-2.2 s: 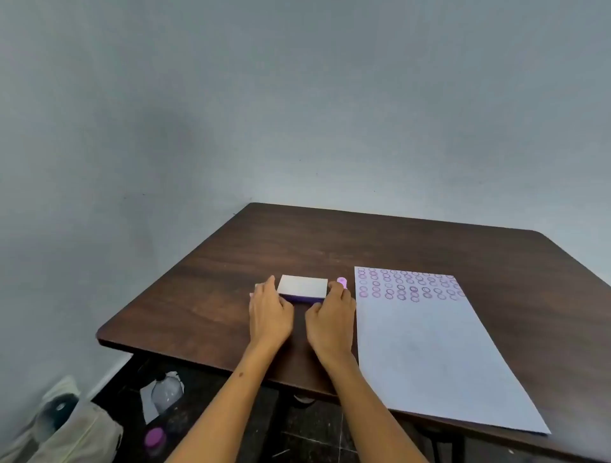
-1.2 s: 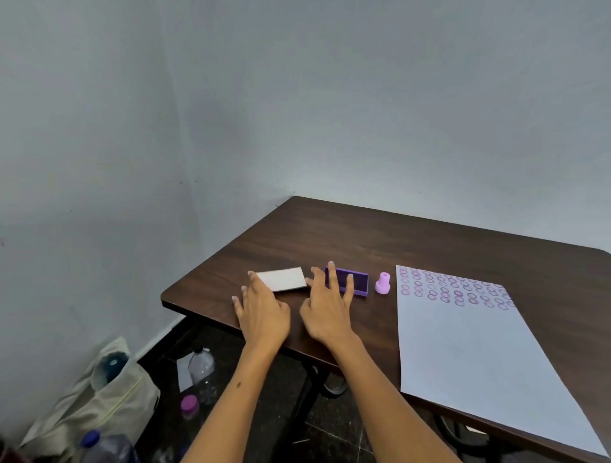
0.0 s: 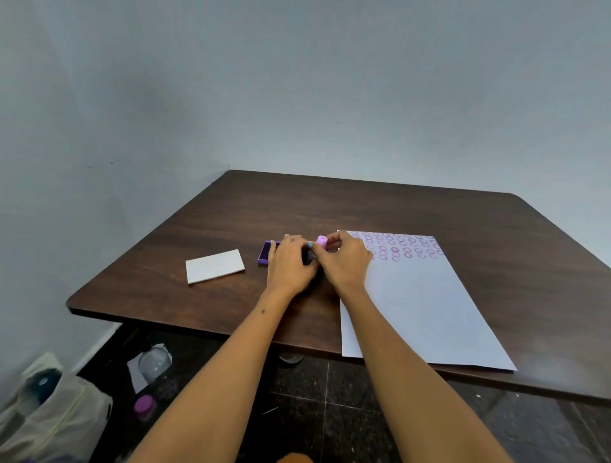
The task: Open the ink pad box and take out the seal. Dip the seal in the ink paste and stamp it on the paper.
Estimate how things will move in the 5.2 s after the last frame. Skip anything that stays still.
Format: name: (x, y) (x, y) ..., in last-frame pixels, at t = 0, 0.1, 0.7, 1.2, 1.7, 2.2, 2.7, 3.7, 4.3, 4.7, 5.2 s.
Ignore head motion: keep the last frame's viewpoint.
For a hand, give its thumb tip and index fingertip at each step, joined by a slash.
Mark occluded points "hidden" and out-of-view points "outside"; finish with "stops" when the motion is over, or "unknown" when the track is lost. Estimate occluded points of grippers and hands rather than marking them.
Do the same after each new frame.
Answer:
small pink seal stamp: (322, 242) (321, 241) (321, 244) (332, 236) (307, 230) (284, 241) (284, 242) (284, 243) (309, 220) (425, 232) (417, 246)
round pink stamp cap: hidden hidden (314, 254) (324, 265) stops
left hand: (317, 253)/(312, 255) (314, 253)/(310, 248) (316, 254)/(311, 249) (331, 262)/(310, 232) (303, 263)/(260, 238) (295, 262)/(263, 241) (294, 264)/(262, 240) (295, 264)/(263, 242) (302, 264)/(263, 244) (332, 240)/(314, 215) (360, 267)/(364, 255)
right hand: (315, 236)/(323, 243) (314, 236)/(322, 243) (316, 239)/(321, 244) (338, 231)/(332, 233) (310, 222)/(307, 225) (284, 238)/(283, 231) (285, 237)/(282, 236) (283, 238)/(289, 242) (309, 211)/(309, 218) (418, 232)/(421, 230) (417, 247)/(417, 237)

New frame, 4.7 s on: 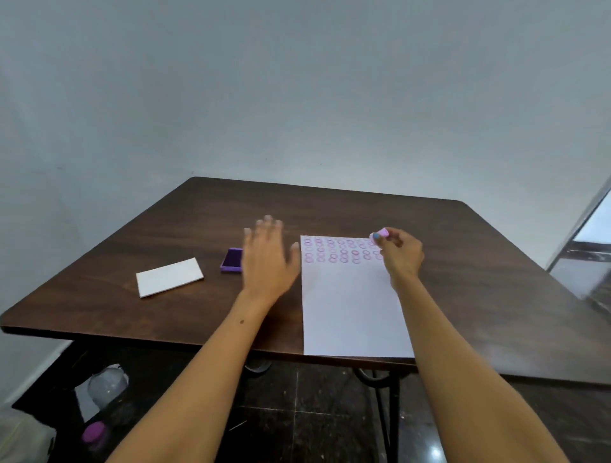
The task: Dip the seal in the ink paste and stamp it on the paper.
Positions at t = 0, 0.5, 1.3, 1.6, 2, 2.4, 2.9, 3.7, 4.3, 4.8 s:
small pink seal stamp: (381, 235) (374, 248) (368, 253) (368, 254) (368, 253) (368, 253) (368, 253) (381, 245) (389, 242) (387, 242)
round pink stamp cap: (286, 268) (286, 268) (286, 268) (286, 268) (286, 268) (286, 268) (286, 268) (286, 268) (290, 261) (294, 256)
left hand: (294, 244)/(276, 220) (322, 270)/(326, 258) (321, 271)/(321, 258) (321, 272)/(320, 260) (321, 271)/(319, 263) (322, 271)/(320, 264) (321, 270)/(320, 267) (321, 270)/(320, 268) (296, 264)/(297, 239) (290, 255)/(293, 239)
right hand: (375, 235)/(378, 233) (374, 249)/(374, 240) (371, 257)/(368, 245) (370, 252)/(368, 247) (367, 254)/(368, 248) (367, 255)/(370, 248) (367, 256)/(370, 250) (382, 244)/(380, 244) (390, 238)/(391, 239) (385, 240)/(388, 240)

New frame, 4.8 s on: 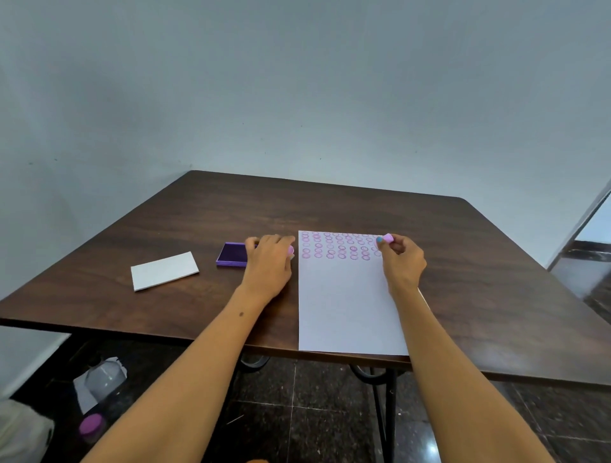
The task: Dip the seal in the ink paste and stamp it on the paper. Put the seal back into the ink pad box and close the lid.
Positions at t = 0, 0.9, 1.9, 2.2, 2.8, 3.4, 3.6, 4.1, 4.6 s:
small pink seal stamp: (386, 239) (324, 218) (304, 227) (302, 228) (298, 227) (296, 227) (296, 232) (287, 240) (287, 241)
round pink stamp cap: (291, 251) (289, 238) (293, 228) (293, 229) (292, 228) (291, 228) (290, 237) (285, 247) (287, 248)
left hand: (288, 250)/(291, 234) (296, 233)/(294, 230) (293, 231)/(289, 232) (290, 235)/(282, 215) (289, 232)/(284, 217) (296, 233)/(287, 216) (285, 240)/(270, 213) (261, 236)/(255, 211) (138, 273)/(116, 249)
right hand: (384, 236)/(387, 237) (322, 216)/(327, 214) (303, 226)/(310, 223) (303, 228)/(308, 223) (304, 224)/(302, 223) (303, 223)/(304, 224) (299, 229)/(299, 220) (290, 235)/(291, 223) (221, 236)/(226, 224)

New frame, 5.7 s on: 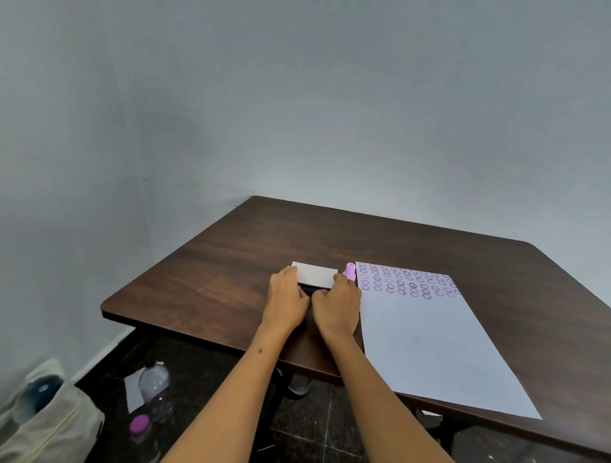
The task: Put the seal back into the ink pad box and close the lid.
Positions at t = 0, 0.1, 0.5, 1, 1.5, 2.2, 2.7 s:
left hand: (295, 291)/(295, 273) (294, 290)/(297, 288) (298, 288)/(293, 286) (295, 287)/(294, 282) (295, 288)/(293, 267) (296, 287)/(292, 271) (299, 286)/(295, 273)
right hand: (324, 293)/(335, 275) (325, 292)/(334, 277) (332, 286)/(330, 286) (331, 287)/(331, 284) (357, 275)/(356, 267) (359, 285)/(378, 268) (350, 276)/(344, 262)

